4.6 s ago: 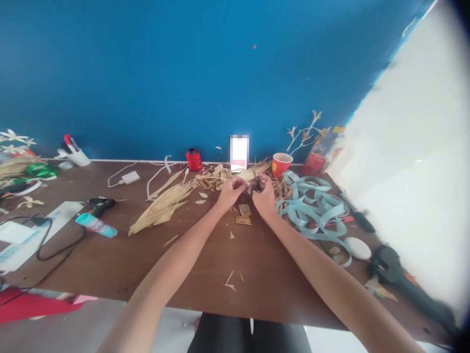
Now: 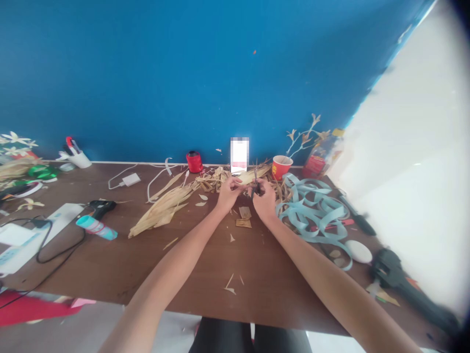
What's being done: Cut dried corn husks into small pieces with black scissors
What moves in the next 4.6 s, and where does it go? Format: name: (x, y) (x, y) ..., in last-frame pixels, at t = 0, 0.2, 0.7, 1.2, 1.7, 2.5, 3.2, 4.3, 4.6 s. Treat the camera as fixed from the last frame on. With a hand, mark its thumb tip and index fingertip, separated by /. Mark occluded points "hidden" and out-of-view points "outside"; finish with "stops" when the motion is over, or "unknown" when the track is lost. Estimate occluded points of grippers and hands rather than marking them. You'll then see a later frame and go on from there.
black scissors: (258, 186) (257, 186) (258, 185) (247, 190) (245, 192) (246, 192) (245, 192) (244, 192) (253, 188)
small dried corn husk piece: (242, 185) (243, 185) (247, 187) (237, 184) (237, 184) (238, 183) (235, 182) (232, 183) (239, 181)
left hand: (247, 186)/(241, 183) (246, 185)/(242, 183) (249, 186)/(249, 189) (238, 178)/(239, 185) (239, 178)/(238, 184) (240, 178)/(238, 183) (236, 176)/(235, 183) (232, 176)/(232, 184) (240, 179)/(239, 181)
right hand: (251, 188)/(252, 181) (250, 189)/(253, 182) (252, 189)/(255, 180) (247, 196)/(245, 192) (247, 198)/(243, 192) (247, 197)/(242, 192) (247, 198)/(241, 192) (248, 199)/(242, 195) (252, 193)/(249, 187)

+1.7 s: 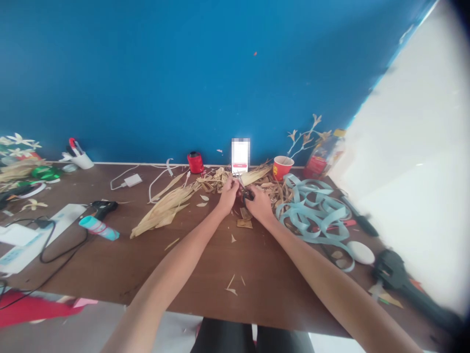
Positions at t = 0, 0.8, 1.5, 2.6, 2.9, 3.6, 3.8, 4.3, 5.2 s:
black scissors: (246, 192) (247, 192) (246, 192) (245, 193) (254, 189) (258, 188) (260, 187) (248, 187) (249, 193)
small dried corn husk piece: (238, 184) (239, 183) (236, 183) (233, 183) (240, 182) (243, 183) (243, 182) (218, 171) hidden
left hand: (240, 179)/(239, 185) (241, 178)/(239, 184) (237, 177)/(236, 184) (233, 177)/(233, 185) (241, 180)/(240, 182) (241, 184)/(244, 183) (242, 182)/(245, 181) (216, 165)/(217, 167) (221, 169)/(218, 157)
right hand: (248, 199)/(244, 192) (248, 198)/(243, 193) (248, 199)/(242, 193) (249, 200)/(243, 196) (253, 193)/(250, 188) (254, 190)/(254, 185) (255, 190)/(256, 184) (246, 194)/(244, 187) (257, 201)/(254, 195)

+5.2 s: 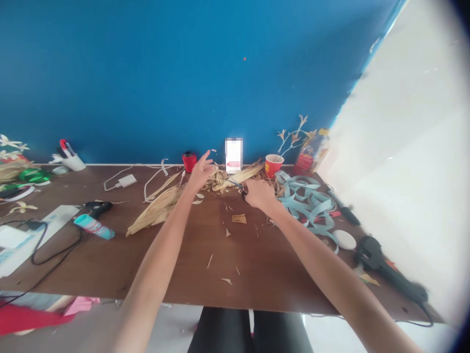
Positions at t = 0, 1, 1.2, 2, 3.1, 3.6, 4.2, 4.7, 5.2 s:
black scissors: (242, 189) (247, 182) (247, 183) (250, 181) (249, 180) (252, 177) (245, 184) (239, 189) (239, 188)
small dried corn husk piece: hidden (237, 183) (237, 183) (238, 179) (239, 178) (240, 177) (233, 179) (225, 179) (225, 178)
left hand: (215, 167)/(211, 156) (233, 182)/(235, 180) (233, 183)/(236, 183) (235, 183)/(237, 185) (236, 182)/(237, 183) (234, 180)/(237, 181) (233, 181)/(231, 182) (229, 179)/(227, 181) (231, 178)/(229, 181)
right hand: (250, 196)/(247, 192) (238, 184)/(242, 178) (239, 184)/(244, 177) (244, 184)/(245, 177) (246, 186)/(246, 174) (247, 182)/(247, 167) (246, 190)/(245, 180) (243, 196)/(244, 185) (243, 197)/(243, 189)

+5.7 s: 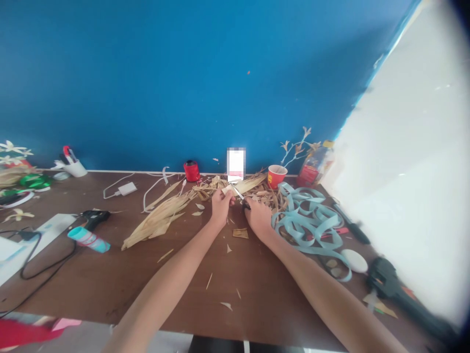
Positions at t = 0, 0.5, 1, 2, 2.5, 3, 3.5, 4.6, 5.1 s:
small dried corn husk piece: (228, 190) (232, 191) (230, 191) (230, 192) (231, 191) (230, 191) (233, 190) (231, 191) (224, 163)
left hand: (232, 190)/(231, 193) (233, 194)/(235, 195) (234, 193)/(232, 193) (232, 190)/(235, 199) (234, 191)/(235, 198) (233, 191)/(233, 202) (237, 193)/(235, 192) (234, 190)/(233, 193) (227, 162)/(227, 166)
right hand: (248, 209)/(245, 203) (249, 206)/(248, 195) (248, 208)/(245, 197) (248, 208)/(247, 197) (248, 209)/(246, 199) (250, 208)/(246, 200) (250, 204)/(248, 194) (243, 206)/(241, 202) (242, 193)/(237, 195)

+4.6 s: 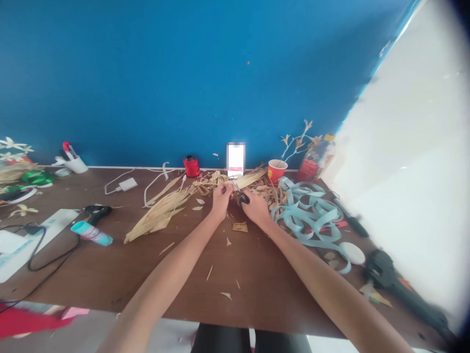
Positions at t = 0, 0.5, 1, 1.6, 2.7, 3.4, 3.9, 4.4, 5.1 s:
black scissors: (242, 197) (244, 193) (243, 212) (250, 185) (251, 192) (251, 192) (247, 192) stops
small dried corn husk piece: (230, 186) (223, 158) (279, 154) (240, 138) (231, 185) (241, 182) (235, 181) stops
left hand: (234, 185)/(232, 188) (226, 157)/(225, 160) (282, 153)/(280, 158) (243, 136)/(241, 139) (236, 186)/(236, 186) (244, 180)/(243, 181) (240, 183)/(236, 184) stops
right hand: (242, 201)/(241, 197) (241, 188)/(236, 190) (231, 199)/(223, 205) (254, 179)/(245, 184) (246, 195)/(246, 193) (247, 194)/(246, 191) (245, 198)/(242, 194) stops

